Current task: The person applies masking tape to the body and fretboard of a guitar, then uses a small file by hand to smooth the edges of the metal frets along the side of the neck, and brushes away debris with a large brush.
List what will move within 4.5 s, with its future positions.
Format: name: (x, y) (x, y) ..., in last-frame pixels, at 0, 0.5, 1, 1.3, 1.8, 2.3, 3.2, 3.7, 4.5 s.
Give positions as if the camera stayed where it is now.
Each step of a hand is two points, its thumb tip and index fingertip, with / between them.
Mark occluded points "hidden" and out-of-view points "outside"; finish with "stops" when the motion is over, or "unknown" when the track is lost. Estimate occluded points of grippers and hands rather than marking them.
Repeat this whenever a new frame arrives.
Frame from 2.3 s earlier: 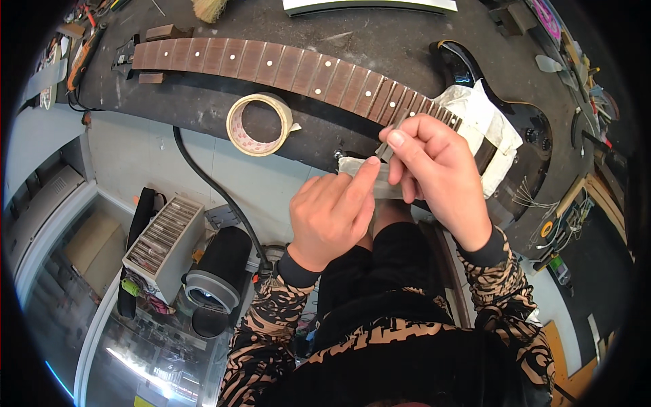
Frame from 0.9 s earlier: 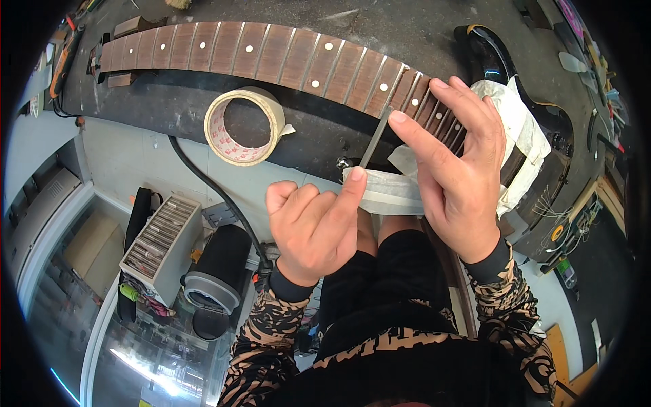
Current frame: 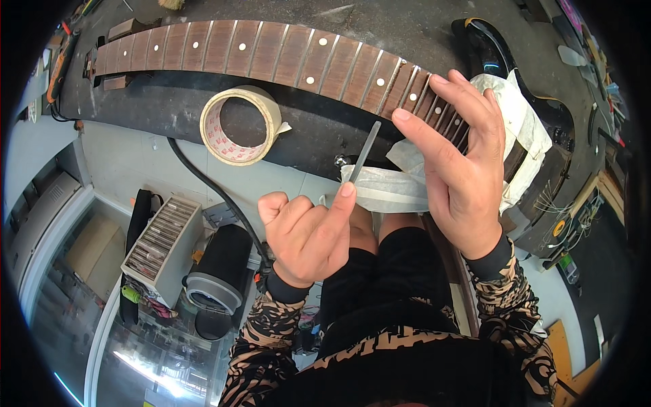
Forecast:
small metal file with yellow-black handle: (363, 157) (387, 109) (374, 141) (392, 97) (373, 140) (395, 77) (400, 83) (376, 127) (390, 83)
left hand: (330, 211)/(348, 179) (351, 174)/(370, 133) (344, 202)/(360, 162) (357, 170)/(377, 123) (347, 200)/(362, 156) (359, 157)/(379, 106) (364, 162)/(386, 107) (342, 202)/(359, 155) (357, 160)/(375, 107)
right hand: (445, 148)/(398, 117) (442, 148)/(394, 118) (446, 149)/(398, 115) (437, 147)/(404, 110) (435, 151)/(405, 113) (427, 150)/(400, 114) (430, 149)/(407, 114) (425, 151)/(402, 116) (420, 152)/(400, 118)

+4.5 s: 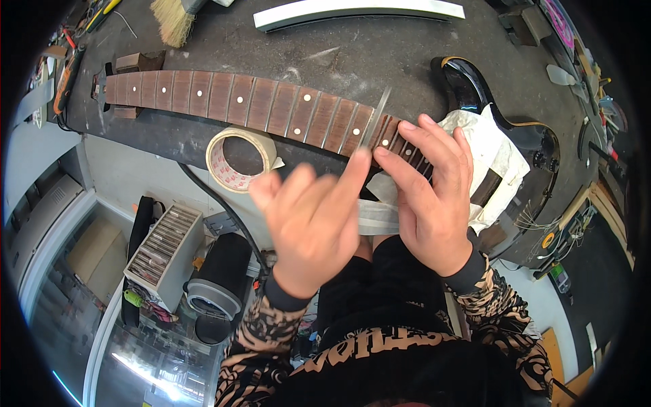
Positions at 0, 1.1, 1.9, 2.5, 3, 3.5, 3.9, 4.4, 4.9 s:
small metal file with yellow-black handle: (373, 121) (369, 136) (383, 108) (356, 173) (372, 135) (393, 91) (392, 91) (370, 148) (355, 174)
left hand: (344, 189)/(358, 145) (342, 199)/(355, 161) (355, 173)/(369, 132) (331, 222)/(343, 187) (340, 197)/(354, 156) (356, 173)/(373, 125) (354, 173)/(373, 125) (338, 210)/(352, 173) (330, 222)/(342, 187)

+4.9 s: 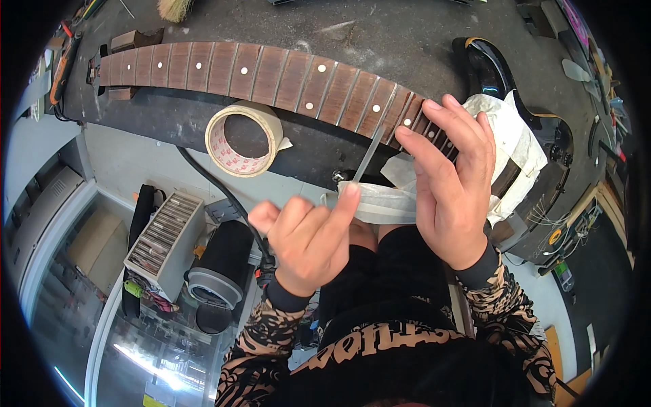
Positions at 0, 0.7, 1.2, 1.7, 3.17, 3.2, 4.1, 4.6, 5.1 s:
small metal file with yellow-black handle: (367, 158) (367, 159) (365, 170) (390, 120) (378, 133) (387, 118) (370, 153) (367, 167) (375, 146)
left hand: (339, 211)/(353, 172) (338, 214)/(354, 176) (335, 218)/(350, 189) (353, 183)/(376, 143) (353, 194)/(367, 149) (354, 191)/(368, 145) (341, 212)/(353, 174) (336, 223)/(352, 191) (342, 209)/(360, 173)

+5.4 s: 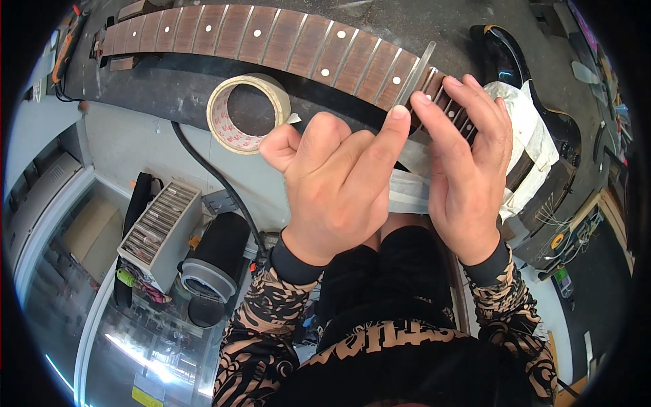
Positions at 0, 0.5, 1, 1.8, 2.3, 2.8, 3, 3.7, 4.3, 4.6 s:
small metal file with yellow-black handle: (414, 78) (397, 109) (386, 124) (392, 112) (387, 129) (388, 124) (386, 137) (263, 190) (402, 193) (392, 192)
left hand: (376, 148)/(398, 110) (360, 172)/(376, 136) (352, 189)/(373, 142) (356, 180)/(376, 137) (351, 191)/(370, 158) (352, 187)/(371, 150) (349, 199)/(370, 161) (245, 229)/(278, 204) (370, 232)/(370, 218) (355, 244)/(360, 207)
right hand: (452, 142)/(418, 100) (452, 143)/(417, 99) (437, 144)/(416, 100) (437, 145)/(419, 98) (444, 142)/(422, 95) (442, 143)/(418, 96) (446, 141)/(423, 94) (457, 107)/(438, 49) (380, 211)/(382, 196) (390, 191)/(377, 194)

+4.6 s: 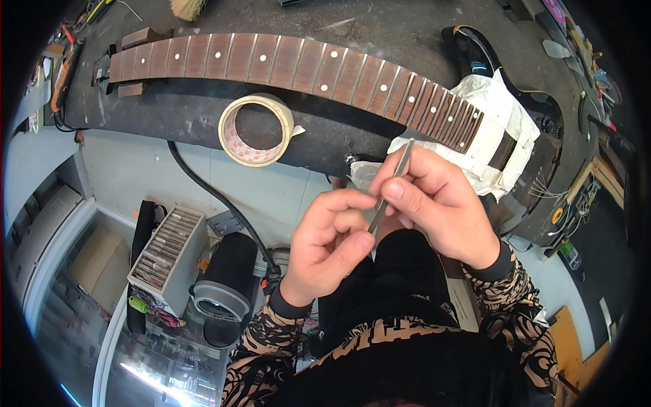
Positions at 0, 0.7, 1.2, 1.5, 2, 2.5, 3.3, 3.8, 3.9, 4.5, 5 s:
small metal file with yellow-black handle: (391, 185) (380, 137) (389, 109) (379, 130) (400, 82) (375, 140) (386, 111) (403, 74) (384, 122) (402, 76) (374, 139)
left hand: (365, 236)/(365, 203) (351, 183)/(363, 160) (361, 166)/(376, 128) (352, 185)/(363, 154) (369, 157)/(386, 117) (354, 187)/(369, 148) (364, 165)/(375, 132) (374, 148)/(390, 106) (361, 181)/(376, 141) (373, 146)/(390, 104) (350, 194)/(368, 153)
right hand: (389, 183)/(378, 188) (433, 144)/(415, 111) (436, 139)/(413, 111) (435, 138)/(413, 110) (437, 142)/(413, 108) (431, 145)/(410, 113) (429, 144)/(409, 112) (429, 144)/(413, 112) (428, 145)/(409, 114) stops

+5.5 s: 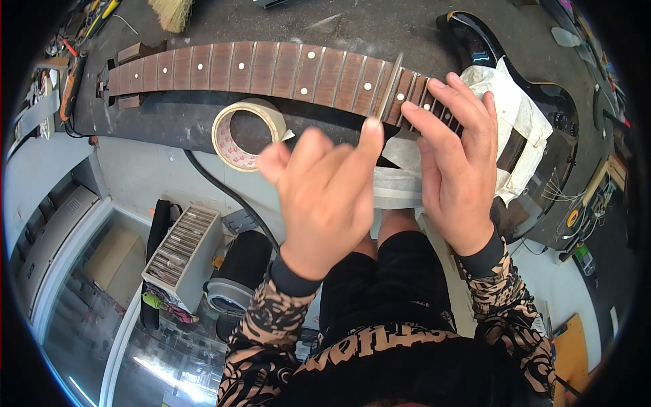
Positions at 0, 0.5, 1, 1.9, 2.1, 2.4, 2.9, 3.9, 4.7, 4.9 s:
small metal file with yellow-black handle: (386, 91) (378, 131) (385, 104) (369, 139) (392, 86) (395, 70) (410, 89) (303, 197) (265, 317) (251, 308)
left hand: (358, 169)/(372, 127) (354, 192)/(367, 157) (360, 166)/(370, 137) (348, 193)/(358, 172) (365, 155)/(379, 125) (371, 134)/(381, 100) (377, 155)/(391, 121) (309, 244)/(297, 209) (275, 335)/(273, 320) (258, 325)/(254, 302)
right hand: (436, 139)/(406, 108) (439, 139)/(410, 105) (438, 135)/(410, 106) (435, 135)/(406, 106) (442, 134)/(413, 104) (437, 135)/(408, 103) (439, 133)/(413, 108) (390, 198)/(378, 186) outside (304, 105)/(287, 95)

